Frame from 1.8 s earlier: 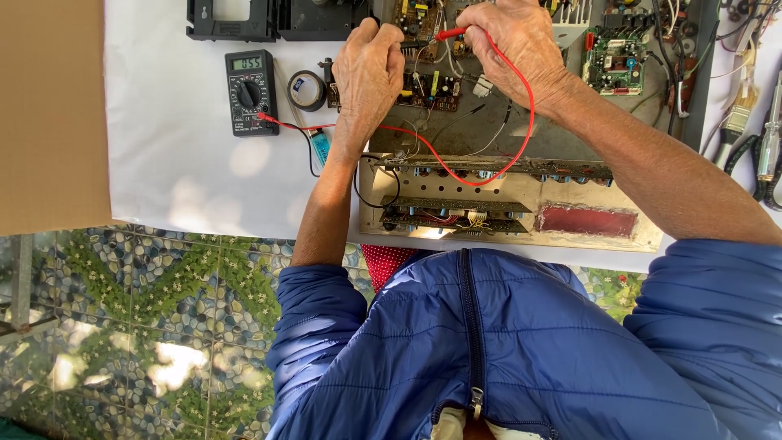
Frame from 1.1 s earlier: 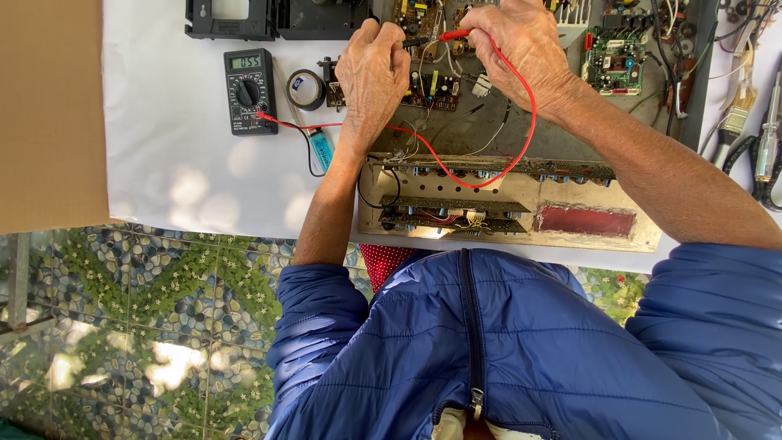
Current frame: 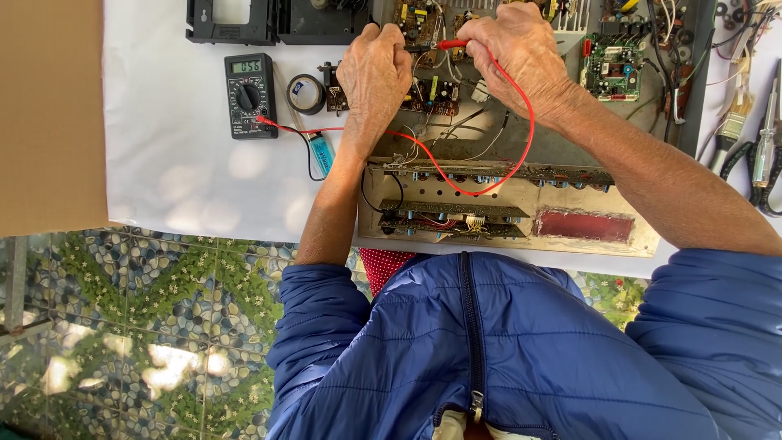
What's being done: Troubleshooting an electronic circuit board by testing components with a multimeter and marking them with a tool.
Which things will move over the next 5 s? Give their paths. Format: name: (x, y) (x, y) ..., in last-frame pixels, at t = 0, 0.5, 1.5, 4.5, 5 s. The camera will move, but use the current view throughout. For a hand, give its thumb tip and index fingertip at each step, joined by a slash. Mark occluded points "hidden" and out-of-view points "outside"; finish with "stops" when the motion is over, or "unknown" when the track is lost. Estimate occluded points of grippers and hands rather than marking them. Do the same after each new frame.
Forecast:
left hand: (392, 52)/(397, 51) (388, 53)/(393, 53) (391, 55)/(394, 53) (38, 94)/(90, 130) unknown
right hand: (474, 40)/(465, 37) (479, 31)/(470, 32) (474, 45)/(463, 52) (390, 72)/(381, 54) (510, 79)/(502, 73)

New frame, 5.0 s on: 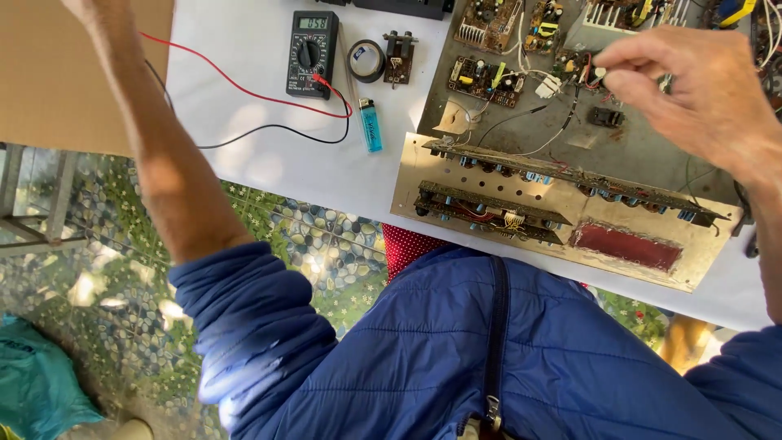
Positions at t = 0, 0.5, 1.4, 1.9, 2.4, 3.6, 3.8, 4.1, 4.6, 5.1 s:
black digital multimeter: (312, 55) (312, 55) (312, 55) (312, 55) (312, 55) (307, 39) (300, 44) (291, 50) (279, 43) (274, 45)
right hand: (608, 69)/(600, 62) (685, 161)/(675, 136) (671, 141)/(658, 122) (670, 155)/(658, 134) (668, 149)/(657, 129) (439, 74)/(432, 53) (325, 34)/(337, 31) (309, 23)/(316, 28) (289, 33)/(311, 29) (279, 32)/(298, 25)

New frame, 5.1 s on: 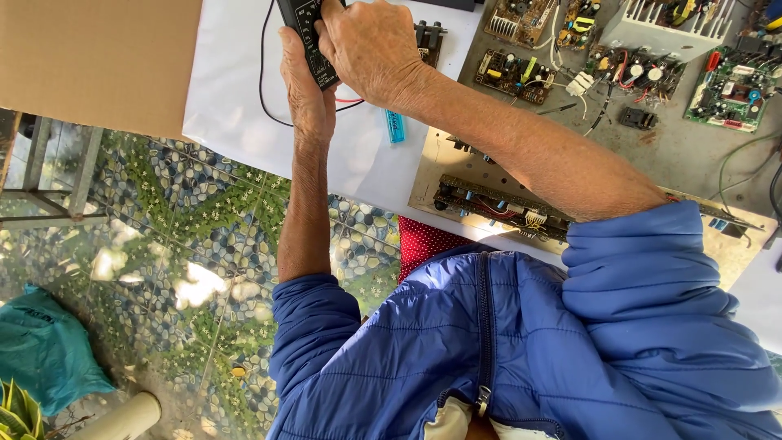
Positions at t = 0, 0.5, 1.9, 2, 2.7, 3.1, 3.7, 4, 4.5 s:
black digital multimeter: (314, 34) (315, 38) (318, 43) (312, 42) (328, 52) stops
turquoise lighter: (396, 125) (396, 125) (396, 125) (396, 125) (396, 125) (396, 125) (396, 125) (396, 125) (390, 98)
left hand: (284, 39)/(322, 19) (283, 45)/(317, 18) (301, 41)/(313, 48) (295, 41)/(309, 49) (312, 47)/(309, 65) (345, 59)/(313, 45) (362, 78)/(357, 81) (394, 86)/(374, 90) (387, 103)/(382, 96)
right hand: (319, 21)/(338, 14) (321, 23)/(332, 39) (505, 26)/(509, 47) (556, 32)/(557, 54) (781, 101)/(754, 116) outside/(753, 158) outside outside outside

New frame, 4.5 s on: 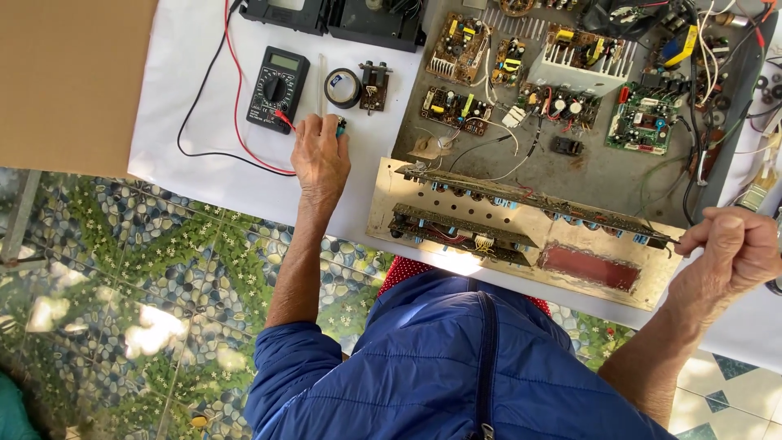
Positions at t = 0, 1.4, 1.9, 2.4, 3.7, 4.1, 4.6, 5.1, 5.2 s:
black plastic cover with window cutout: (286, 12) outside outside (470, 39) outside outside (509, 3) (535, 3) (531, 7)
small paintbrush with dark handle: (755, 196) (755, 196) (755, 196) (755, 196) (755, 196) (755, 196) (770, 205) (779, 199) (780, 200)
left hand: (339, 134)/(334, 127) outside outside outside/(417, 1) outside outside outside (511, 6)/outside (508, 8)/outside
right hand: (732, 219)/(711, 219) (730, 224)/(711, 224) (738, 224)/(718, 221) (690, 104)/(699, 63) outside (759, 220)/outside (708, 228)/(741, 233) (712, 224)/(751, 227) (719, 223)/(754, 232)

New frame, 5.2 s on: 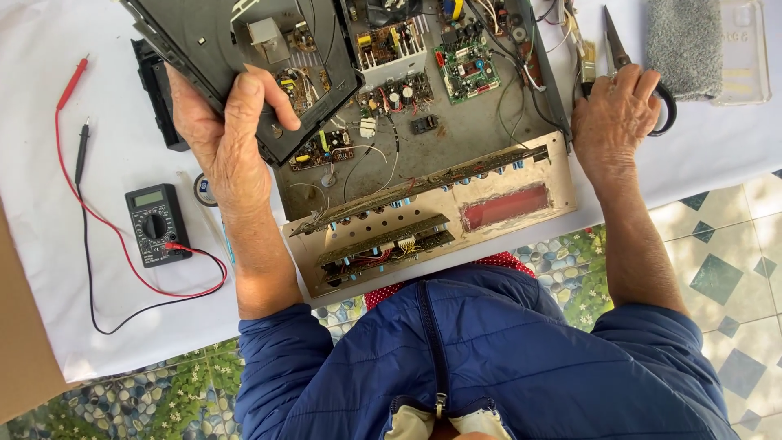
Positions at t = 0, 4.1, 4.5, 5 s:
black plastic cover with window cutout: (254, 67) (298, 71) (297, 65) (280, 64)
small paintbrush with dark handle: (586, 72) hidden (286, 136) (279, 151)
left hand: (248, 73)/(234, 49) (199, 57)/(282, 68) (212, 55)/(239, 30) (189, 54)/(272, 70)
right hand: (583, 105)/(609, 96) (351, 41)/(320, 47) (311, 136)/(311, 127) (305, 153)/(314, 145)

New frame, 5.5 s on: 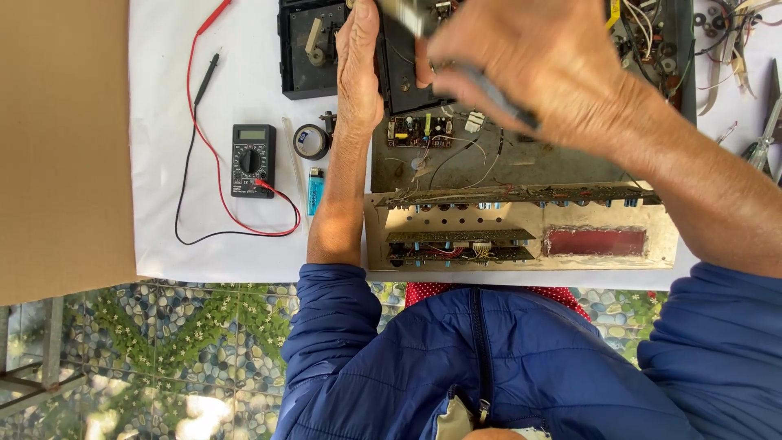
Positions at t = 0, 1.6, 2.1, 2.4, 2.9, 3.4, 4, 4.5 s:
black plastic cover with window cutout: (415, 51) (434, 43) (427, 43) (431, 49) (428, 48) (437, 44) stops
small paintbrush with dark handle: (458, 64) hidden (582, 36) (568, 47) (543, 68) (456, 125) (498, 112) (532, 111)
left hand: (368, 18)/(380, 1) (372, 8)/outside (361, 6)/outside (365, 8)/outside (363, 8)/outside (374, 8)/(400, 16) (371, 21)/(401, 2) (370, 13)/(399, 8)

